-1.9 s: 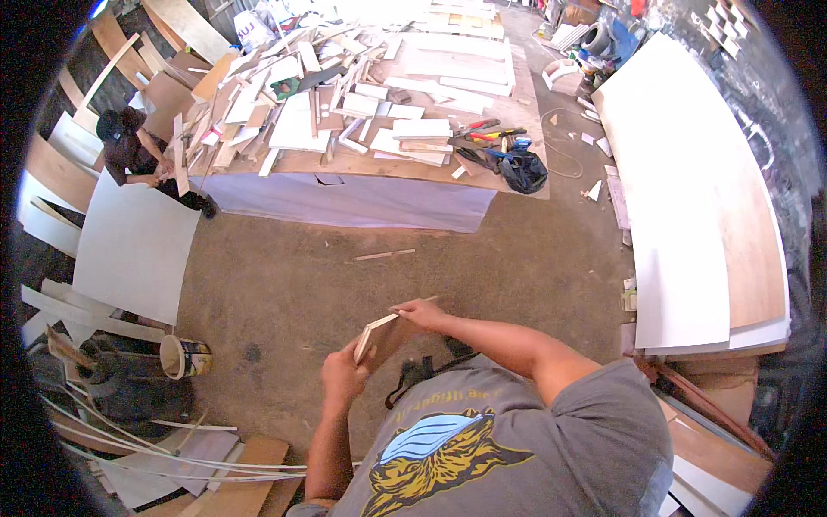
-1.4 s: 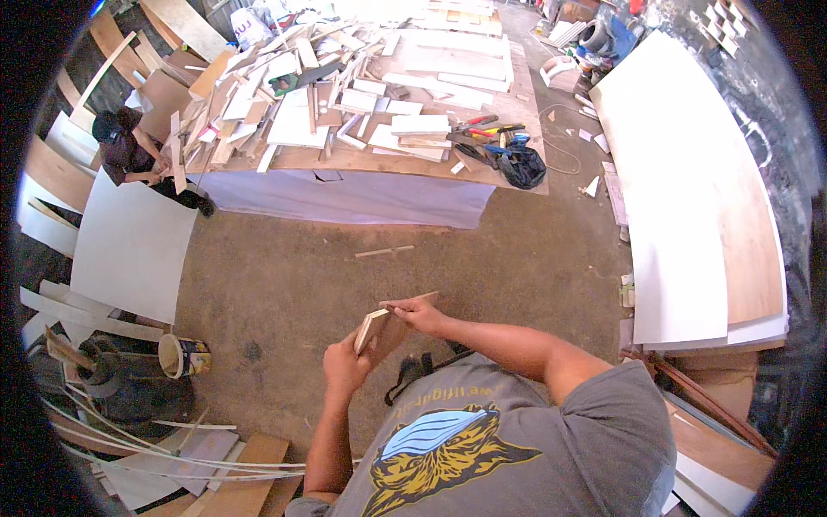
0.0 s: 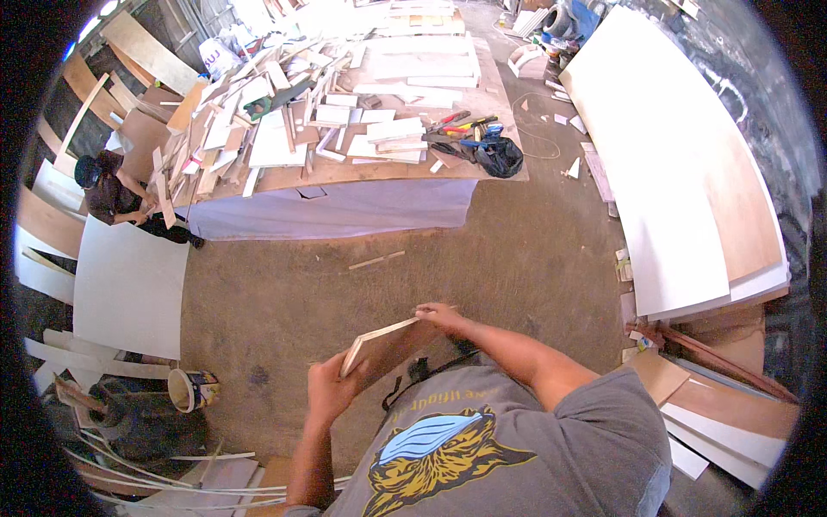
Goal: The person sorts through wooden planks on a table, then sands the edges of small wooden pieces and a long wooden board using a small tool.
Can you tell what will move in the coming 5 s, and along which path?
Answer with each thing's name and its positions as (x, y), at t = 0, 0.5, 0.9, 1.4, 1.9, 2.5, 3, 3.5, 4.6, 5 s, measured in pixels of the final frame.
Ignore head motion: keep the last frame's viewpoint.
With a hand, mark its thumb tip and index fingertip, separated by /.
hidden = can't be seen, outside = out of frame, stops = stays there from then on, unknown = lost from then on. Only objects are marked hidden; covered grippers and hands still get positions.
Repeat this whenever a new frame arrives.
long wooden board: (398, 344) (420, 326) (451, 333) (535, 295) (560, 229) (520, 165) (532, 155) (522, 152) (515, 130) (513, 137)
small sanding tool: hidden hidden (501, 280) (565, 274) (588, 204) (528, 140) (533, 131) (518, 133) (510, 125) (514, 104)
left hand: (364, 366)/(355, 352) (331, 410)/(322, 392) (372, 413)/(374, 394) (490, 319)/(495, 299) (464, 298)/(456, 287) (475, 314)/(467, 308) (530, 296)/(522, 292) (537, 290)/(527, 287) (534, 194)/(518, 193) (533, 195)/(522, 192)
right hand: (415, 314)/(415, 311) (458, 280)/(463, 285) (489, 277)/(492, 290) (555, 281)/(557, 281) (583, 210)/(593, 210) (528, 144)/(541, 132) (535, 137)/(540, 121) (522, 137)/(526, 122) (511, 122)/(512, 110) (517, 104)/(509, 99)

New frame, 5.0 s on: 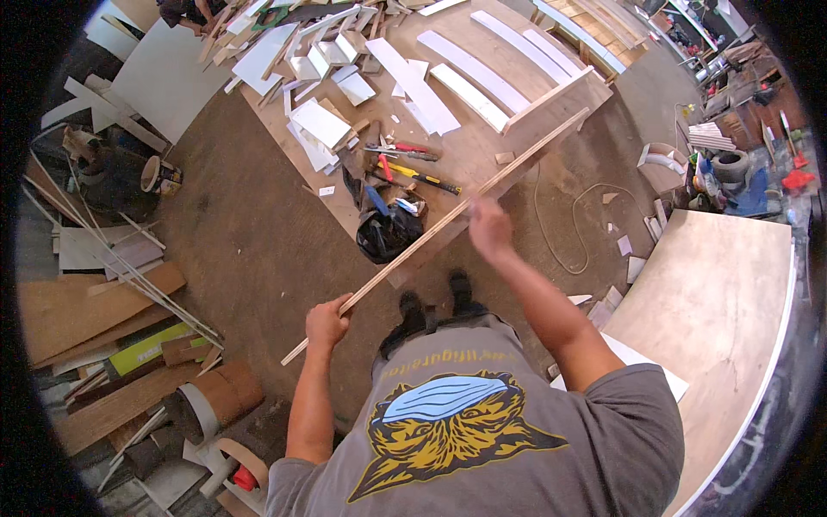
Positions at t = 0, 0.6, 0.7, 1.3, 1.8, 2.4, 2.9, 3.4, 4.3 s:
long wooden board: (434, 234) (427, 238) (426, 239) (429, 242) (429, 238) (453, 224) (461, 214) (456, 210) (456, 209)
small sanding tool: (474, 200) (487, 198) (459, 216) (479, 211) (466, 208) (502, 188) (563, 148) (535, 156) (578, 126)
left hand: (349, 312)/(349, 297) (349, 307)/(350, 291) (348, 307)/(349, 291) (351, 312)/(352, 294) (346, 309)/(349, 292) (377, 291)/(368, 280) (373, 288)/(365, 283) stops
right hand: (478, 204)/(477, 188) (481, 207)/(474, 188) (465, 220)/(456, 205) (472, 224)/(463, 207) (481, 208)/(477, 195) (518, 188)/(508, 170) (554, 155)/(548, 143) (549, 157)/(538, 145) (573, 135)/(568, 121)

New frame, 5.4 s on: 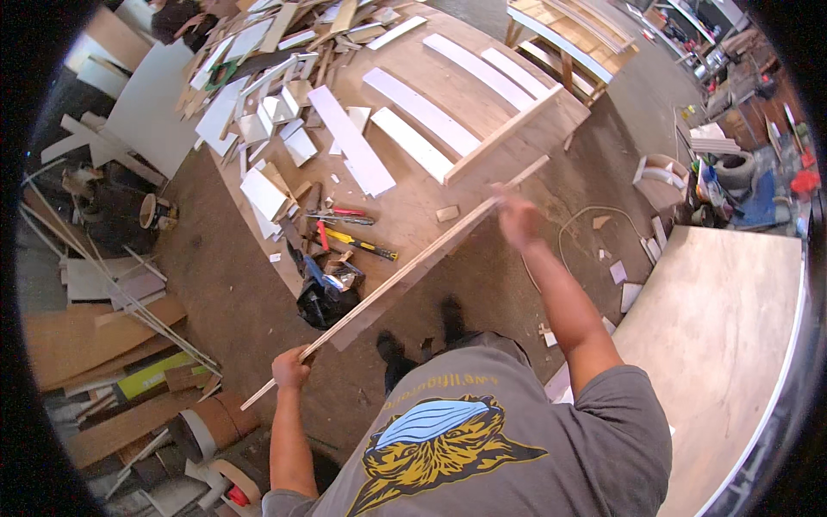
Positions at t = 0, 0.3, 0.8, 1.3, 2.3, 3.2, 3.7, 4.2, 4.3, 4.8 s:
long wooden board: (401, 275) (398, 280) (381, 297) (371, 308) (357, 317) (357, 315) (358, 319) (352, 317) stops
small sanding tool: (500, 195) (452, 234) (433, 255) (428, 268) (373, 306) (393, 283) (366, 312) (384, 293) (379, 297) (339, 322)
left hand: (313, 355)/(308, 349) (315, 355)/(310, 348) (323, 354)/(319, 347) (327, 356)/(323, 351) (324, 351)/(321, 348) (296, 375)/(291, 371) (297, 375)/(290, 375) (294, 372)/(286, 372) stops
right hand: (495, 205)/(488, 191) (466, 239)/(455, 222) (433, 263)/(424, 251) (420, 280)/(414, 264) (375, 312)/(366, 296) (395, 290)/(390, 272) (367, 323)/(356, 307) (381, 301)/(378, 284) (376, 306)/(371, 290) (349, 332)/(336, 313)

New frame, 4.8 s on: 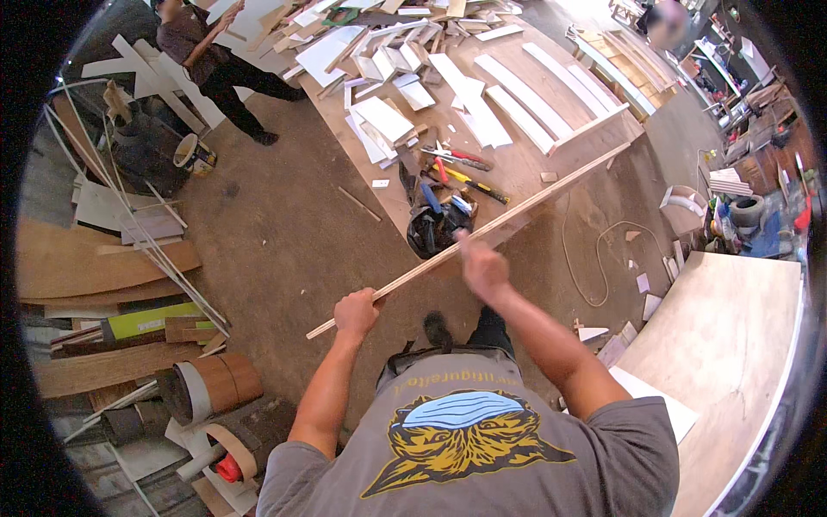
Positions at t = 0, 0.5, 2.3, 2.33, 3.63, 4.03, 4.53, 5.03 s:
small sanding tool: (464, 240) (450, 248) (467, 235) (458, 240) (430, 258) (443, 250) (442, 249) (478, 229)
right hand: (472, 252)/(463, 230) (462, 257)/(453, 238) (470, 245)/(461, 229) (465, 250)/(455, 234) (449, 263)/(439, 247) (458, 264)/(445, 241) (453, 258)/(443, 241) (470, 247)/(463, 225)

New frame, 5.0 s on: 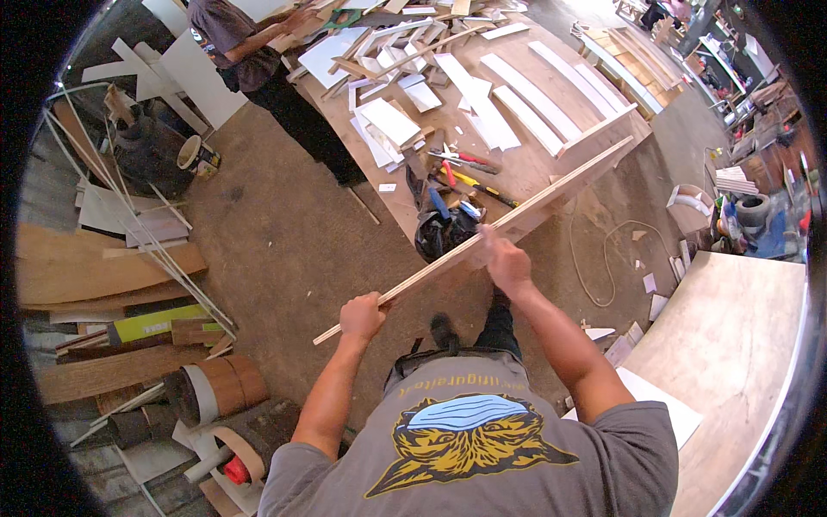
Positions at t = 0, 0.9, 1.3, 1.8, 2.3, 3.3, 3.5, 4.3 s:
small sanding tool: (488, 235) (451, 258) (458, 253) (420, 280) (464, 249) (441, 261) (503, 225) (498, 226)
right hand: (481, 253)/(473, 232) (456, 268)/(449, 247) (458, 268)/(452, 249) (443, 285)/(425, 266) (462, 265)/(452, 244) (461, 270)/(446, 250) (493, 240)/(489, 219) (492, 242)/(491, 220)

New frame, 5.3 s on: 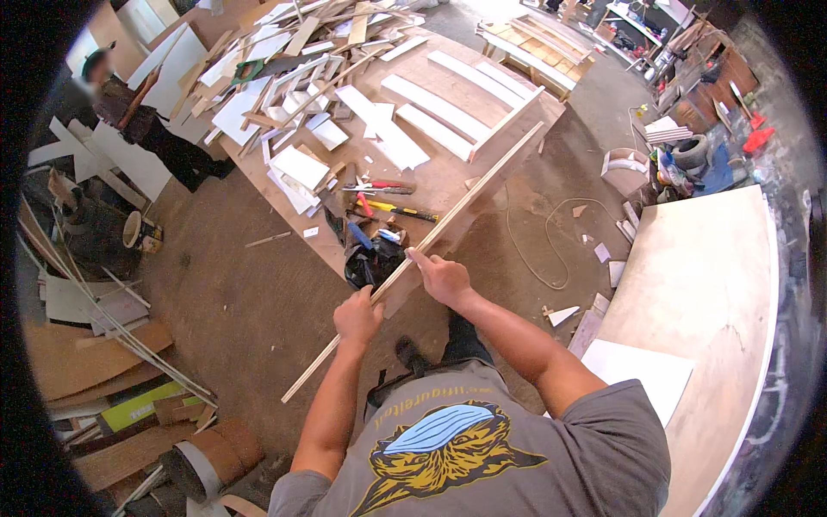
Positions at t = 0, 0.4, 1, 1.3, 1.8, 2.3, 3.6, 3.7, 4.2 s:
long wooden board: (419, 252) (427, 247) (440, 234) (437, 235) (436, 232) (436, 231) (436, 231) (438, 232) (437, 238)
small sanding tool: (415, 256) (452, 224) (460, 214) (466, 204) (439, 228) (459, 206) (480, 186) (485, 178) (478, 200)
left hand: (381, 302)/(371, 294) (390, 293)/(382, 291) (405, 275)/(400, 276) (403, 275)/(398, 275) (412, 263)/(407, 265) (413, 260)/(406, 263) (412, 263)/(407, 262) (414, 261)/(410, 259) (418, 262)/(411, 266)
right hand: (426, 269)/(411, 251) (460, 236)/(447, 220) (467, 225)/(457, 212) (470, 216)/(461, 205) (452, 234)/(442, 222) (467, 214)/(459, 206) (479, 197)/(475, 194) (482, 192)/(477, 189) (477, 202)/(473, 199)

